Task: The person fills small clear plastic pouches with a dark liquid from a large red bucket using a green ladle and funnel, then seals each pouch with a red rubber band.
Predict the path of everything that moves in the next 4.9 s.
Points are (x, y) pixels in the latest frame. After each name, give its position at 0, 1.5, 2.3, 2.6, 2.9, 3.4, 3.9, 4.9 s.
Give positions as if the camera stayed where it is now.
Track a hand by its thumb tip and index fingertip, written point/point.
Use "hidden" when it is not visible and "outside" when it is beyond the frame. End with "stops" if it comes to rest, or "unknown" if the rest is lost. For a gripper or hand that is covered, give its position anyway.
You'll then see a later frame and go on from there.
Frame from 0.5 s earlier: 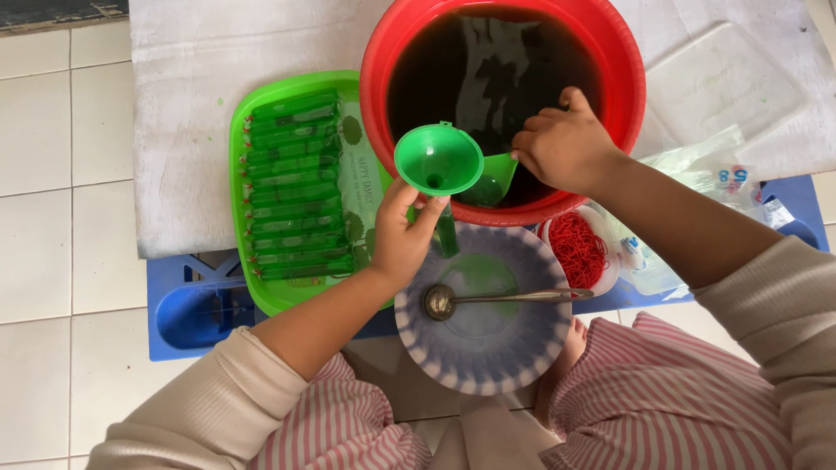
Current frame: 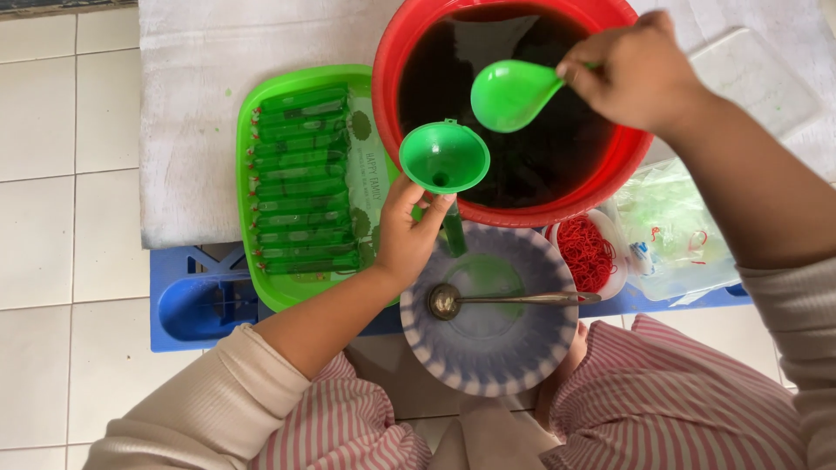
green plastic ladle: (521, 93) (574, 167) (511, 274) stops
green plastic funnel: (444, 158) (463, 192) (468, 201) (473, 222) (511, 234) (495, 303) (477, 324) (477, 324)
clear pouch of green liquid: (452, 231) (448, 252) (446, 259) (448, 258) (450, 257) (449, 254) (452, 258) hidden
left hand: (448, 194)/(450, 174) (464, 219)/(464, 211) (462, 234)/(462, 231) (472, 232)/(473, 231) (469, 229)/(472, 222) (463, 223)/(469, 215) (466, 222)/(477, 215) (479, 260)/(477, 277)
right hand: (565, 71)/(565, 74) (616, 197)/(613, 177) (544, 291)/(553, 278) (479, 282)/(489, 176) (525, 294)/(514, 232) (499, 334)/(481, 289) (490, 263)/(492, 256) (462, 257)/(460, 265)

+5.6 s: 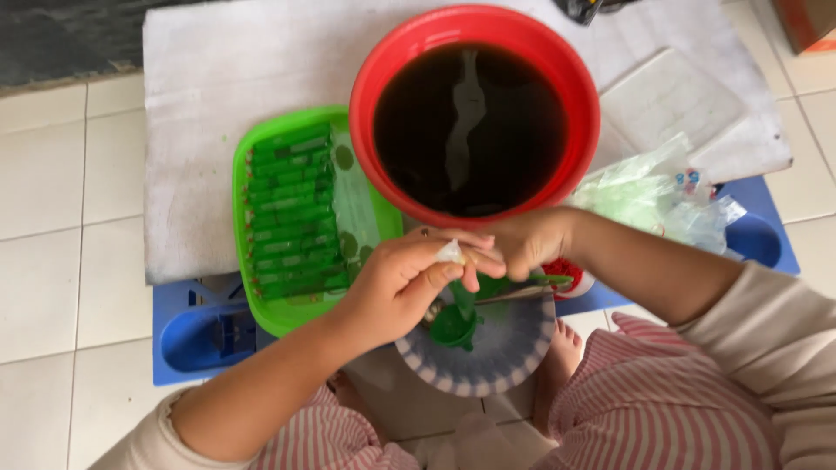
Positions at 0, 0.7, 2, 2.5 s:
clear pouch of green liquid: (460, 287) (433, 239) (498, 277) (484, 265)
left hand: (466, 260)/(476, 290) (421, 216)/(442, 227) (500, 249)/(510, 265) (493, 242)/(503, 256)
right hand: (504, 284)/(456, 266) (419, 256)/(407, 231) (562, 251)/(547, 254) (551, 244)/(544, 246)

